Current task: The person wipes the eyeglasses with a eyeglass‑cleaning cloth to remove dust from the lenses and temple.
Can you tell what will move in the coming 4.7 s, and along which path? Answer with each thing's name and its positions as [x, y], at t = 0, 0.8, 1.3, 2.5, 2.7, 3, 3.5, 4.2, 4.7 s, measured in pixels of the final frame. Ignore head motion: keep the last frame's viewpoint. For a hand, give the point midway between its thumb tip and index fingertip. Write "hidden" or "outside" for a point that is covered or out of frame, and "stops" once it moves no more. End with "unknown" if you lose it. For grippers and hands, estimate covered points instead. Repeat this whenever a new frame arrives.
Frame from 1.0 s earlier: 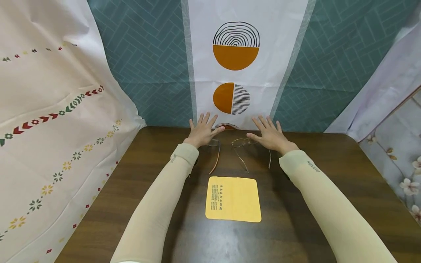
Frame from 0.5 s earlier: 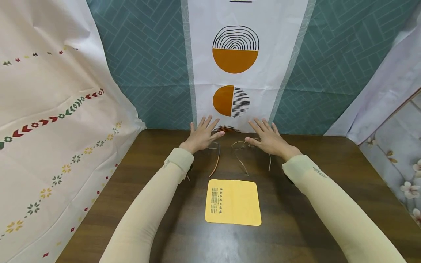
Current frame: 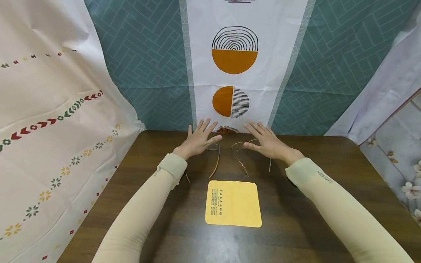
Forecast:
right hand: [243, 135] [234, 147] [230, 157] [225, 189] [226, 191] [227, 198] [230, 203] stops

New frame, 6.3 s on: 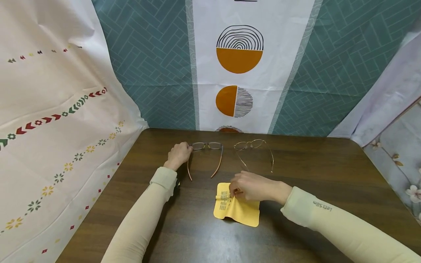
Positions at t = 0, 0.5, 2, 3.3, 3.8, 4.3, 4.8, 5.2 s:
yellow cleaning cloth: [236, 204] [235, 202] [241, 189] [245, 177] [243, 163] [242, 153] stops
left hand: [187, 151] [187, 149] [188, 146] [196, 138] [202, 135] [207, 135] [209, 137] [210, 137]
right hand: [233, 198] [233, 191] [236, 179] [241, 172] [241, 158] [243, 147] stops

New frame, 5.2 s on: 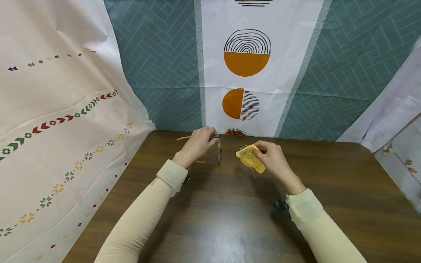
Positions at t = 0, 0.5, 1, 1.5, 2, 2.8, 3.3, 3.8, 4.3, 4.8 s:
gray eyeglasses with orange temples: [218, 147] [218, 148] [220, 147] [220, 149] [222, 148] [229, 151] [230, 150] [231, 153] [235, 158] [233, 158]
yellow cleaning cloth: [251, 159] [251, 162] [252, 162] [251, 161] [254, 156] [256, 154] [254, 153] [252, 152] [252, 149] [251, 147]
left hand: [216, 140] [215, 139] [216, 138] [216, 139] [217, 137] [222, 138] [225, 135] stops
right hand: [251, 151] [253, 155] [256, 157] [251, 153] [253, 149] [253, 146] [252, 145] [251, 143] [249, 142] [247, 140]

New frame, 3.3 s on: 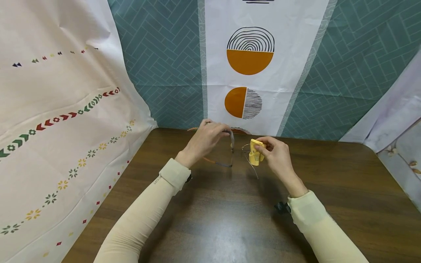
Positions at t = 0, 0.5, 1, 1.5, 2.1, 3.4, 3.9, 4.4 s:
gray eyeglasses with orange temples: [232, 149] [233, 151] [237, 157] [235, 157] [234, 159] [237, 160] [240, 159] [240, 158]
yellow cleaning cloth: [256, 152] [254, 151] [254, 148] [253, 146] [250, 147] [240, 145] stops
right hand: [254, 144] [253, 142] [251, 140] [249, 138] [247, 139] [239, 145] stops

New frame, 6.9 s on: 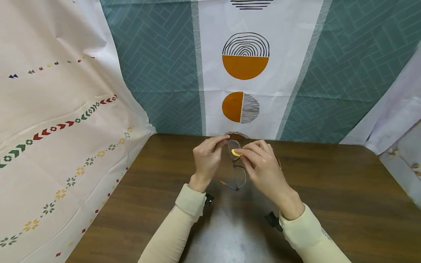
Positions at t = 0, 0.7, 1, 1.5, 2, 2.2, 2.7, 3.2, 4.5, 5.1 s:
gray eyeglasses with orange temples: [236, 162] [234, 162] [237, 166] [237, 168] [232, 165] [230, 163] [230, 162] [235, 166] [230, 161] [229, 157]
yellow cleaning cloth: [236, 153] [248, 149] [250, 143] [243, 147] [240, 152] [237, 156] [232, 162] [247, 145] [231, 164] [233, 160]
left hand: [227, 139] [224, 137] [230, 141] [232, 142] [225, 138] [222, 137] [221, 136] [229, 140] [222, 136] [217, 133]
right hand: [236, 155] [247, 150] [250, 143] [243, 149] [239, 155] [237, 158] [233, 163] [246, 147] [232, 166] [234, 162]

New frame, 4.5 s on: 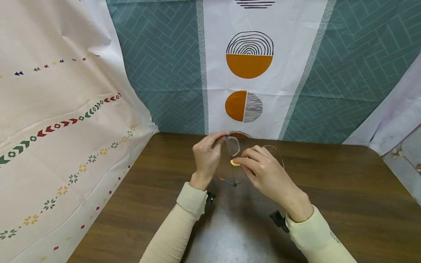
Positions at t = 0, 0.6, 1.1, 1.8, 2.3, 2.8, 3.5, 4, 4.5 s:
gray eyeglasses with orange temples: [234, 159] [233, 155] [230, 155] [225, 152] [232, 155] [227, 153] [220, 150] [229, 153] [225, 152]
yellow cleaning cloth: [236, 162] [237, 158] [232, 166] [238, 170] [236, 158] [232, 167] [231, 174] [237, 157] [235, 163]
left hand: [226, 135] [220, 132] [218, 131] [213, 128] [219, 130] [214, 129] [207, 126] [216, 129] [212, 128]
right hand: [236, 164] [238, 160] [231, 169] [238, 170] [237, 159] [231, 169] [231, 175] [237, 158] [235, 166]

